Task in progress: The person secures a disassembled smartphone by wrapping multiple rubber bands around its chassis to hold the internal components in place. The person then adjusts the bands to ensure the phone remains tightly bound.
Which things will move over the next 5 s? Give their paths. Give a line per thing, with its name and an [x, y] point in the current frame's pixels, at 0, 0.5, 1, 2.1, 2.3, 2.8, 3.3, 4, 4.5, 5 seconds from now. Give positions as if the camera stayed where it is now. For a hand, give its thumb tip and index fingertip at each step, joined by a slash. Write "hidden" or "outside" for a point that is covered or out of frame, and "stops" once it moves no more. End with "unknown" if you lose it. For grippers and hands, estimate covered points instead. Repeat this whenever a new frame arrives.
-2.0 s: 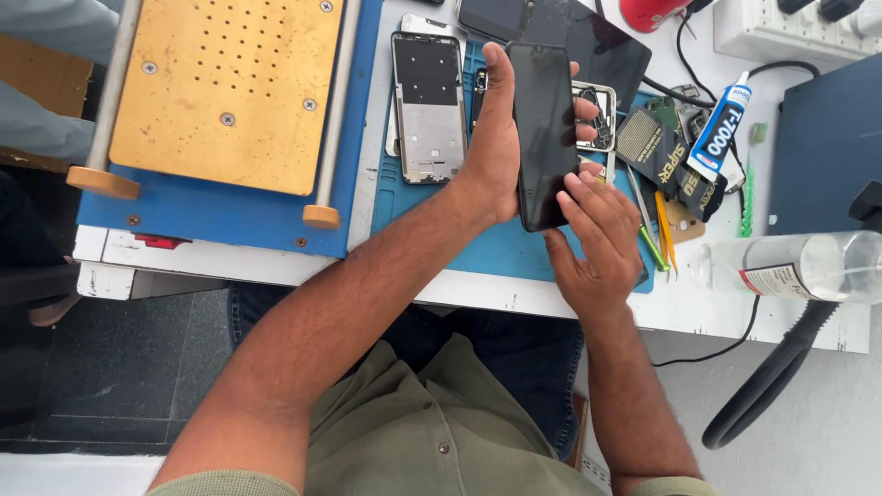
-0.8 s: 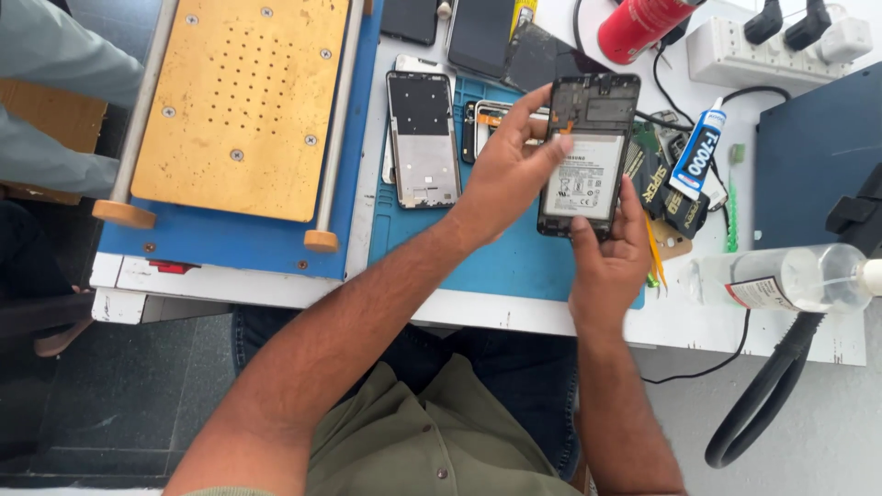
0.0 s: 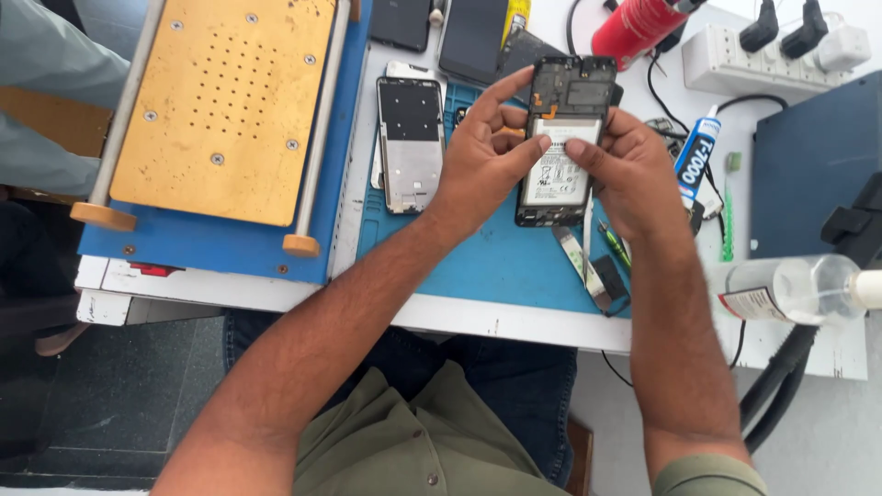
smartphone chassis with battery: [564, 142] [551, 155] [523, 147] [428, 90] [442, 100] [451, 105] [490, 117] [494, 107] [514, 102] [516, 105]
small circuit board with orange flex cable: hidden [493, 126] [493, 126] [493, 126] [548, 150] [592, 121] [618, 153] [553, 150] [578, 132] [568, 137]
left hand: [548, 143]/[532, 72] [545, 140]/[561, 140] [527, 130]/[541, 122] [432, 77]/[440, 48] [440, 88]/[447, 55] [441, 89]/[450, 64] [491, 133]/[487, 92] [501, 142]/[479, 81] [511, 169]/[495, 76] [525, 171]/[496, 81]
right hand: [573, 141]/[569, 115] [568, 154]/[560, 133] [576, 168]/[579, 143] [567, 163]/[567, 145] [550, 166]/[555, 139] [587, 154]/[598, 134] [586, 165]/[584, 152] [546, 168]/[548, 162] [567, 156]/[572, 146] [561, 155]/[570, 146]

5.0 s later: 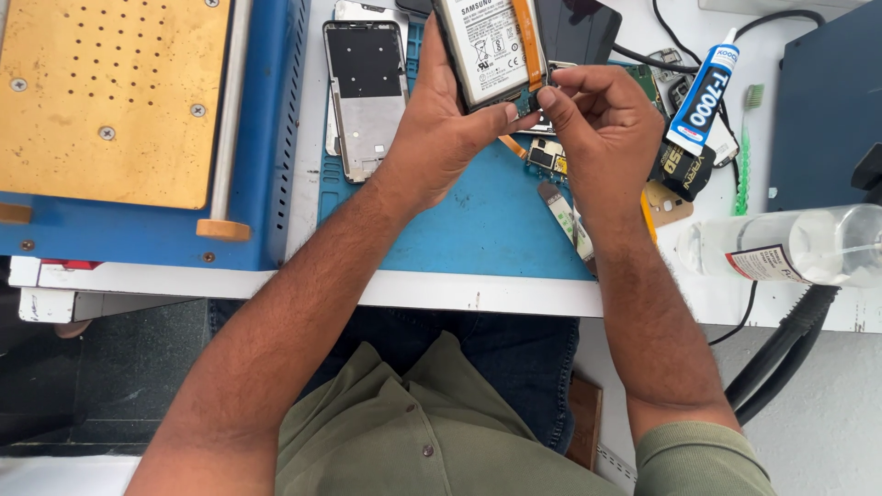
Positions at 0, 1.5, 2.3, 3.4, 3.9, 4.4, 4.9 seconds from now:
smartphone chassis with battery: [488, 28] [441, 6] [457, 4] outside [461, 1] [460, 7] [466, 19]
small circuit board with orange flex cable: [531, 55] [479, 23] [494, 27] [490, 17] [492, 18] [492, 23] [501, 36]
yellow rubber band: hidden hidden [691, 29] hidden [625, 28] [571, 95] [597, 110]
left hand: [504, 112]/outside [485, 87]/[447, 14] [491, 101]/[458, 23] [496, 96]/[461, 12] [494, 96]/[460, 18] [492, 99]/[463, 25] [496, 111]/[462, 30]
right hand: [547, 88]/[557, 76] [593, 53]/[569, 55] [562, 68]/[555, 70] [674, 19]/[658, 5] [635, 24]/[636, 6] [585, 93]/[583, 80] [609, 97]/[608, 86]

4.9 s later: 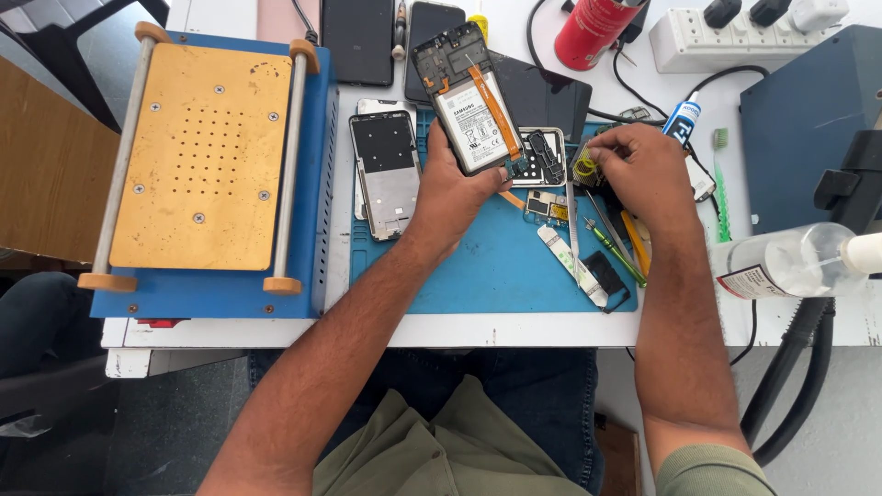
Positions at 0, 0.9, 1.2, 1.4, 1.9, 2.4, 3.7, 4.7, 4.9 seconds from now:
smartphone chassis with battery: [467, 105] [495, 119] [496, 117] [500, 124] [517, 169] [528, 186] stops
small circuit board with orange flex cable: [496, 117] [523, 132] [525, 131] [525, 138] [531, 189] [541, 208] stops
yellow rubber band: [584, 165] [549, 160] [557, 145] [564, 134] [579, 123] [587, 118] [574, 126] stops
left hand: [498, 173]/[464, 112] [518, 189]/[489, 114] [522, 188]/[490, 115] [523, 177]/[490, 117] [523, 176]/[518, 160] [534, 196]/[527, 177] stops
right hand: [594, 153]/[592, 144] [554, 153]/[550, 146] [567, 143]/[567, 136] [574, 139]/[575, 131] [586, 131]/[589, 126] [597, 123]/[598, 122] [580, 134]/[581, 121] stops

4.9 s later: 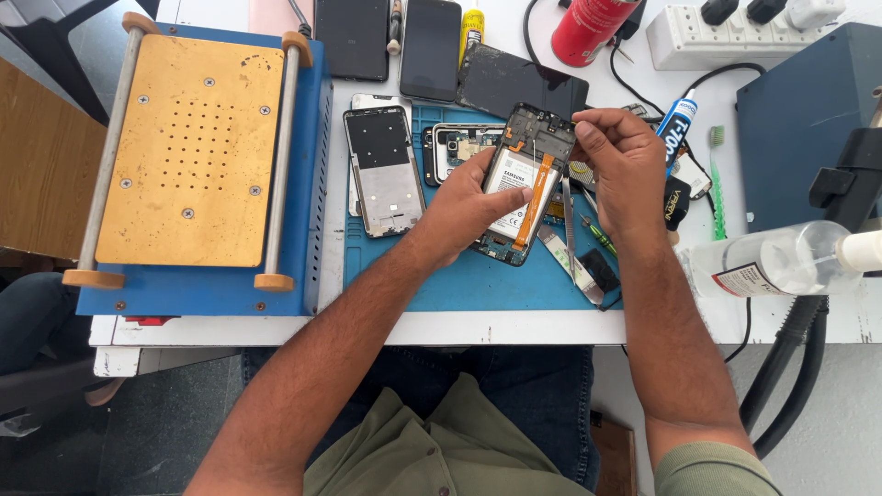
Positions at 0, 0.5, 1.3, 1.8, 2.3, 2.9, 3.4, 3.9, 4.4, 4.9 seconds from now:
smartphone chassis with battery: [522, 183] [522, 183] [524, 183] [518, 180] [505, 164] [503, 163] [498, 159] [497, 158] [503, 158] [505, 157]
small circuit board with orange flex cable: [533, 205] [535, 204] [535, 205] [529, 201] [520, 185] [520, 181] [516, 177] stops
yellow rubber band: [572, 121] [572, 121] [573, 123] [579, 128] [577, 156] hidden hidden [570, 163] stops
clear bag of colorful rubber bands: hidden hidden hidden hidden hidden hidden [694, 61] [694, 61] [679, 54] [685, 36]
left hand: [530, 192]/[522, 170] [527, 193]/[519, 169] [527, 193]/[519, 168] [524, 187]/[517, 161] [514, 170]/[511, 149] [513, 169]/[508, 148] [509, 161]/[507, 141] [514, 157]/[513, 132] stops
right hand: [581, 127]/[578, 119] [580, 125]/[575, 119] [581, 126]/[578, 119] [589, 124]/[585, 113] [588, 139]/[576, 129] [564, 151]/[562, 142] [567, 139]/[568, 138] [578, 114]/[576, 112] [671, 36]/outside outside

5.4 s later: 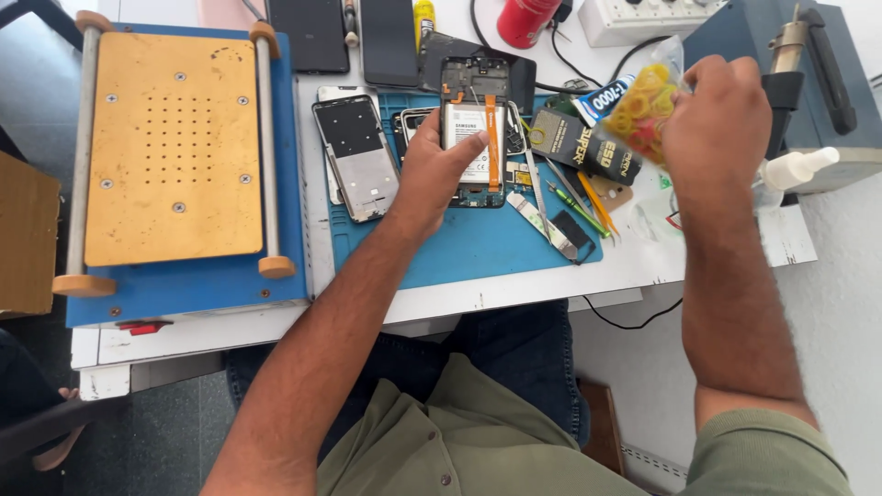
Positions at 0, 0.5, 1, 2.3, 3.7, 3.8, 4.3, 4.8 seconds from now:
smartphone chassis with battery: [474, 132] [474, 133] [475, 133] [469, 129] [430, 108] [429, 108] [429, 107] [466, 129]
small circuit board with orange flex cable: [492, 147] [494, 149] [493, 149] [489, 143] [454, 120] [454, 120] [454, 118] [484, 143]
clear bag of colorful rubber bands: [645, 107] [630, 109] [629, 110] [614, 122] [616, 129] stops
yellow rubber band: hidden hidden hidden hidden [500, 191] [497, 192] [494, 194] [512, 67]
left hand: [486, 134]/[478, 113] [486, 136]/[481, 116] [484, 137]/[478, 118] [480, 132]/[471, 115] [440, 108]/[431, 96] [440, 108]/[431, 96] [440, 105]/[434, 92] [479, 130]/[470, 108]
right hand: [686, 98]/[696, 87] [656, 121]/[670, 110] [649, 125]/[659, 135] [638, 141]/[636, 138] [514, 190]/[507, 183] [504, 196]/[497, 188] [486, 202]/[484, 196] [522, 66]/[525, 63]

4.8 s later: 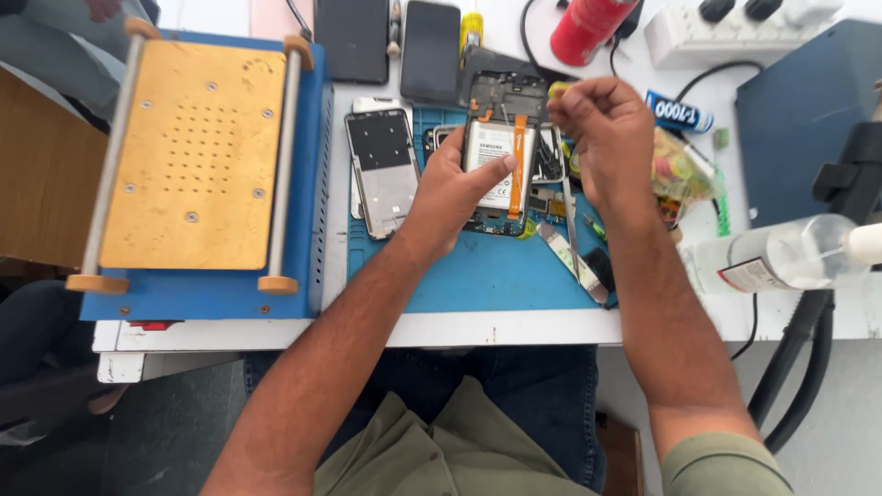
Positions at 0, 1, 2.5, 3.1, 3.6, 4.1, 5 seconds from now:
smartphone chassis with battery: [499, 154] [509, 188] [501, 202] [495, 163] [458, 113] [457, 116] [449, 119]
small circuit board with orange flex cable: [517, 171] [528, 204] [522, 217] [519, 177] [485, 117] [484, 118] [478, 119]
yellow rubber band: [558, 91] [541, 111] [527, 124] [517, 107] [485, 109] [473, 101] [467, 103]
left hand: [512, 157]/[506, 131] [520, 183]/[488, 136] [510, 174]/[508, 166] [496, 131]/[502, 111] [446, 83]/[448, 54] [442, 84]/[446, 51] [433, 86]/[441, 58]
right hand: [568, 91]/[572, 88] [554, 115]/[553, 112] [535, 127]/[532, 124] [528, 135]/[534, 140] [544, 184]/[542, 184] [537, 198]/[526, 196] [507, 229]/[504, 218]

